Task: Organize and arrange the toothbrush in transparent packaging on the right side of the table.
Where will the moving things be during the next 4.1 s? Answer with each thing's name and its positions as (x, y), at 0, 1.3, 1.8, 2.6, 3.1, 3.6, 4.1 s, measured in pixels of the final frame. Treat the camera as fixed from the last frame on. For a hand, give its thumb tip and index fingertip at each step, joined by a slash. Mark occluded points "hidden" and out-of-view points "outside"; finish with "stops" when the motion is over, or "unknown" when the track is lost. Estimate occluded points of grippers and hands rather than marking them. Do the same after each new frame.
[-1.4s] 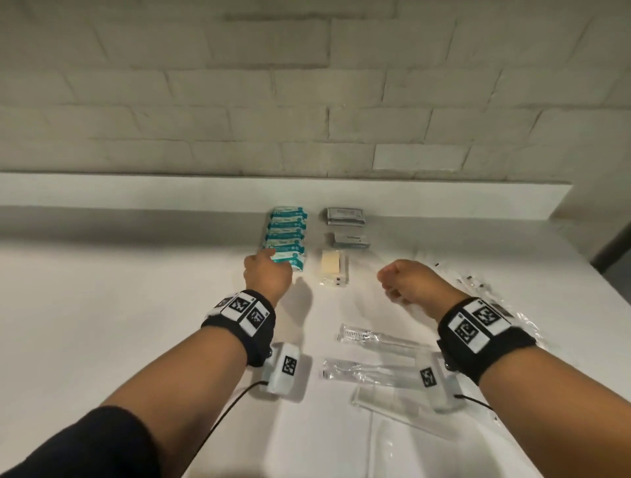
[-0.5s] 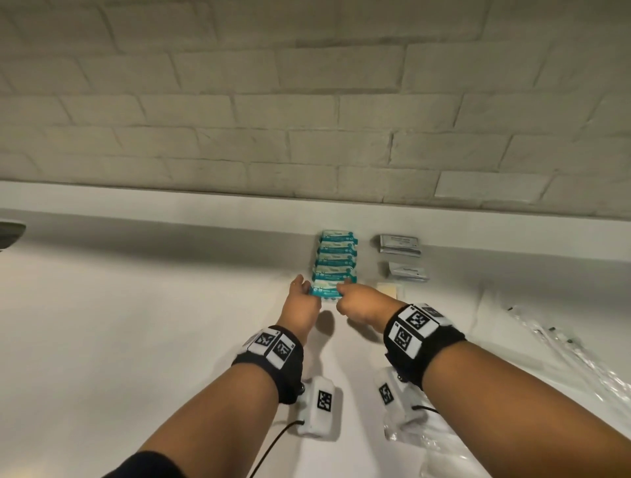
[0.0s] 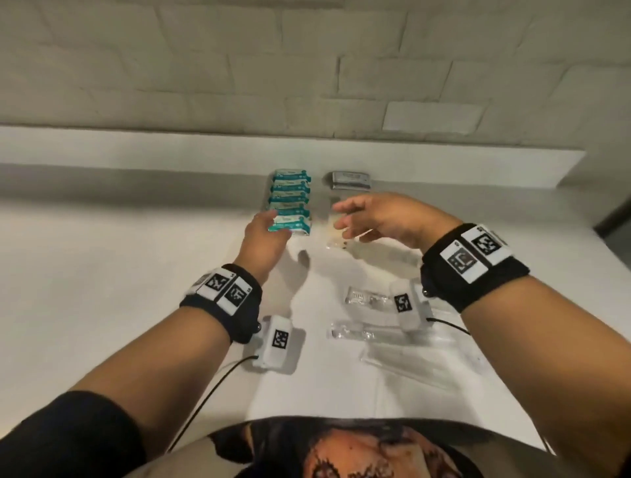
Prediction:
wrapped white toothbrush: (380, 301) (522, 320) (549, 366) (460, 202) (523, 265) (447, 238) (451, 248)
wrapped white toothbrush: (380, 334) (380, 334) outside (514, 214) (610, 283) (500, 228) (511, 244)
wrapped white toothbrush: hidden (509, 237) (512, 268) (470, 260) (502, 222) (505, 226) hidden
wrapped white toothbrush: (500, 265) (500, 265) (500, 265) (483, 269) (526, 218) hidden hidden
left hand: (290, 228)/(278, 214) (475, 351)/(464, 342) (497, 366)/(487, 347) (446, 238)/(433, 229) (491, 301)/(482, 299) (439, 246)/(409, 222) (429, 257)/(438, 234)
right hand: (344, 223)/(331, 210) (531, 280)/(542, 281) (537, 297)/(543, 292) (521, 289)/(508, 285) (517, 240)/(519, 236) (506, 225)/(497, 214) (474, 233)/(449, 221)

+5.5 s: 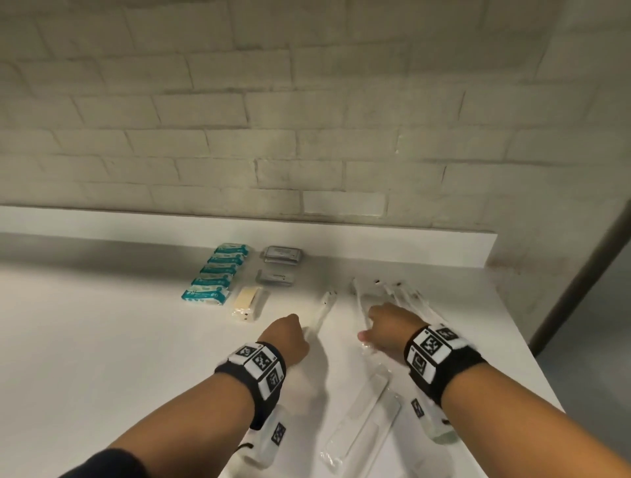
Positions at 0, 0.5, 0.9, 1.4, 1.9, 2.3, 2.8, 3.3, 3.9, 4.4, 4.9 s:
wrapped white toothbrush: (320, 315) (341, 317) (330, 308) (334, 304) (334, 309) (334, 307) (335, 301) (328, 281) (325, 275) stops
wrapped white toothbrush: (362, 310) (359, 310) (360, 312) (361, 309) (368, 303) (357, 296) (352, 303) (338, 283) (335, 274) stops
wrapped white toothbrush: (389, 296) (389, 296) (389, 296) (389, 296) (389, 296) (389, 296) (389, 296) (389, 296) (401, 306) (359, 291) (351, 284)
left hand: (302, 338)/(296, 331) (351, 360)/(340, 326) (327, 337)/(317, 340) (333, 342)/(329, 325) (325, 349)/(331, 327) (328, 347)/(332, 320) (324, 347)/(329, 322) (320, 316)/(326, 297) (346, 312)/(340, 285) (332, 308)/(340, 285) (343, 306)/(340, 284)
right hand: (359, 334)/(372, 320) (365, 351)/(356, 325) (388, 345)/(360, 320) (366, 336)/(378, 316) (386, 328)/(390, 321) (387, 313)/(386, 301) (355, 329)/(359, 309) (343, 307)/(339, 285) (398, 300)/(404, 296) (367, 294)/(369, 292) (357, 291)/(351, 271)

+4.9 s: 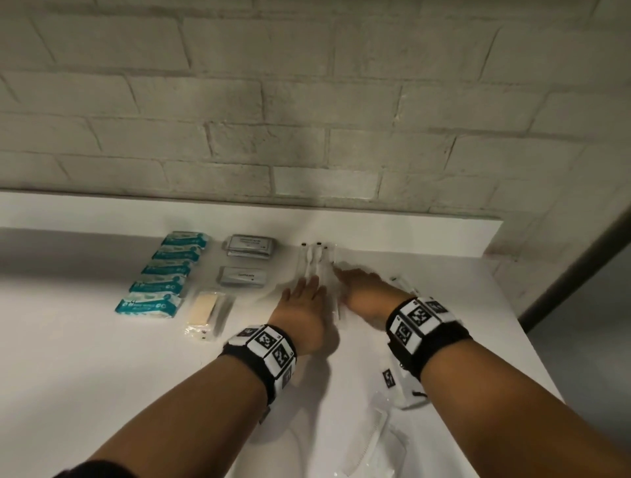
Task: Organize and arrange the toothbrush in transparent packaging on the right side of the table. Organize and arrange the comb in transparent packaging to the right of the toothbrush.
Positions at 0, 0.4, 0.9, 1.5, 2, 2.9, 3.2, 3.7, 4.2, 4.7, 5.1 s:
wrapped white toothbrush: (402, 286) (418, 309) (359, 289) (342, 277) stops
wrapped white toothbrush: hidden hidden hidden (416, 294) (367, 295) (358, 285) stops
wrapped white comb: (367, 439) (367, 439) (367, 439) (367, 439) (367, 439) (367, 439) (367, 439) (367, 439) (335, 438) (325, 406) (238, 364)
wrapped white comb: (386, 453) (386, 453) (386, 453) (386, 453) (386, 453) (386, 453) (386, 453) (386, 453) (386, 453) (362, 411) (344, 429)
wrapped white comb: outside outside outside outside outside outside outside outside outside outside (348, 448)
left hand: (328, 317)/(323, 285) (338, 316)/(345, 295) (335, 320)/(343, 286) (353, 338)/(357, 299) (353, 339)/(355, 296) (348, 332)/(346, 292) (350, 329)/(353, 292) (347, 427)/(326, 376) (322, 445)/(346, 421) (303, 456)/(288, 411) (194, 410)/(201, 387)
right hand: (344, 295)/(335, 268) (418, 312)/(431, 316) (363, 283)/(364, 273) (413, 288)/(423, 287) (376, 294)/(376, 285) (358, 291)/(367, 260) (383, 320)/(391, 287) outside/(418, 448) outside outside/(401, 448) outside/(366, 477)

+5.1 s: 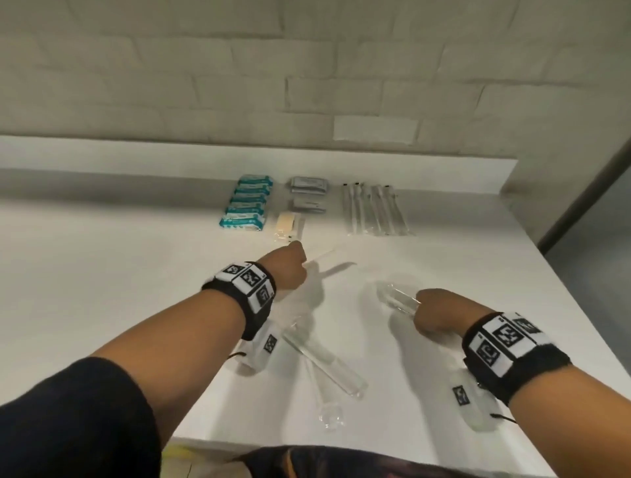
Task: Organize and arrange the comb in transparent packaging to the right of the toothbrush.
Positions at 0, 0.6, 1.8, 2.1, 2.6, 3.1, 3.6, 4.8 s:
wrapped white comb: (317, 258) (331, 299) (358, 300) (425, 259) (443, 254) (465, 229) (455, 253) (427, 214)
wrapped white comb: (323, 389) (323, 389) (371, 308) (453, 268) (511, 254) (505, 257) (488, 264) (451, 223)
wrapped white comb: (399, 296) (355, 315) (456, 324) stops
wrapped white comb: (404, 304) (369, 337) (468, 335) stops
left hand: (301, 272)/(301, 262) (309, 324)/(310, 310) (346, 325)/(335, 306) (458, 280)/(449, 275) (463, 239)/(477, 258) (458, 223)/(464, 227) (462, 278)/(460, 262) (433, 234)/(422, 231)
right hand: (426, 321)/(420, 313) (363, 343)/(365, 317) (472, 298)/(486, 286) (487, 266)/(486, 266) (511, 247)/(515, 253) (516, 250)/(507, 239) (507, 290)/(485, 260) (451, 244)/(453, 231)

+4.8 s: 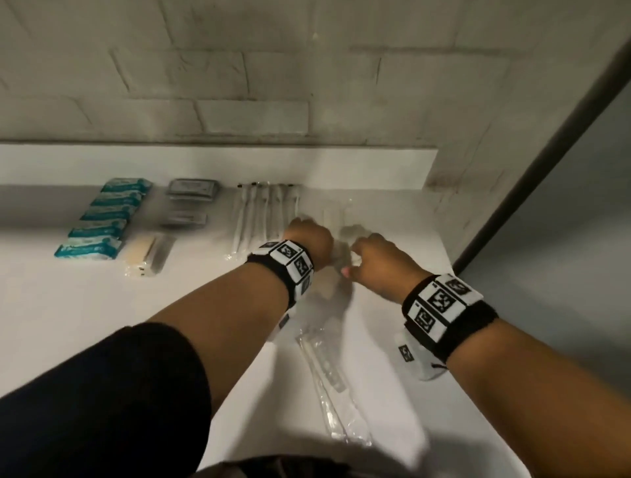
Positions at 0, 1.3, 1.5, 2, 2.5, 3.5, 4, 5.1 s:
wrapped white comb: (350, 237) (352, 213) stops
wrapped white comb: (327, 370) (382, 243) (377, 231) (373, 229) (375, 213) stops
wrapped white comb: (340, 394) (340, 394) (340, 394) (340, 394) (340, 394) (398, 236) (400, 225) (400, 225)
wrapped white comb: (325, 399) (325, 399) (325, 399) (325, 399) (325, 399) (325, 399) (325, 399) (426, 230)
left hand: (329, 251)/(322, 244) (355, 253)/(353, 247) (357, 254)/(350, 248) (353, 251)/(348, 246) (351, 250)/(348, 244) (368, 250)/(364, 228) (369, 252)/(373, 242) (366, 242)/(377, 244)
right hand: (338, 271)/(349, 248) (382, 269)/(397, 251) (397, 246)/(394, 242) (382, 260)/(377, 229) (358, 282)/(369, 273) (412, 253)/(396, 221) (389, 264)/(392, 250) (432, 253)/(415, 229)

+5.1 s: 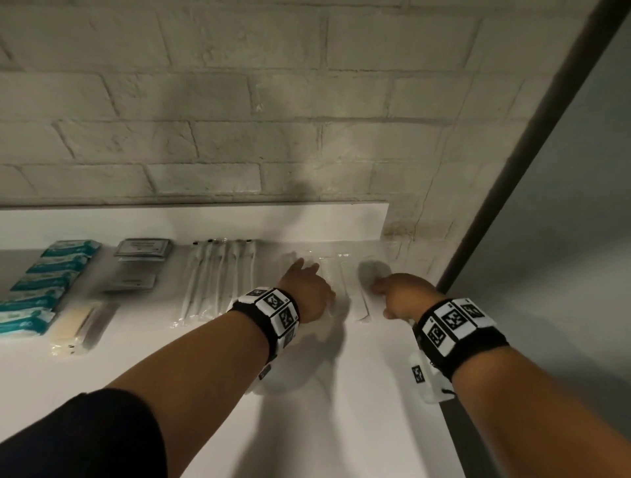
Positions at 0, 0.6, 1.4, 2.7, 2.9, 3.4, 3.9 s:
wrapped white comb: (355, 288) (355, 288) (356, 278) (351, 269) stops
wrapped white comb: (380, 286) (382, 283) (377, 273) stops
left hand: (322, 300)/(334, 301) (364, 307)/(357, 284) (327, 303)/(332, 287) (284, 315)/(286, 282) (285, 314)/(286, 280) (301, 318)/(312, 283) (342, 319)/(357, 290)
right hand: (388, 309)/(372, 284) (388, 305)/(379, 279) (372, 309)/(354, 285) (313, 328)/(304, 300) (314, 326)/(304, 298) (342, 317)/(333, 287) (387, 312)/(378, 291)

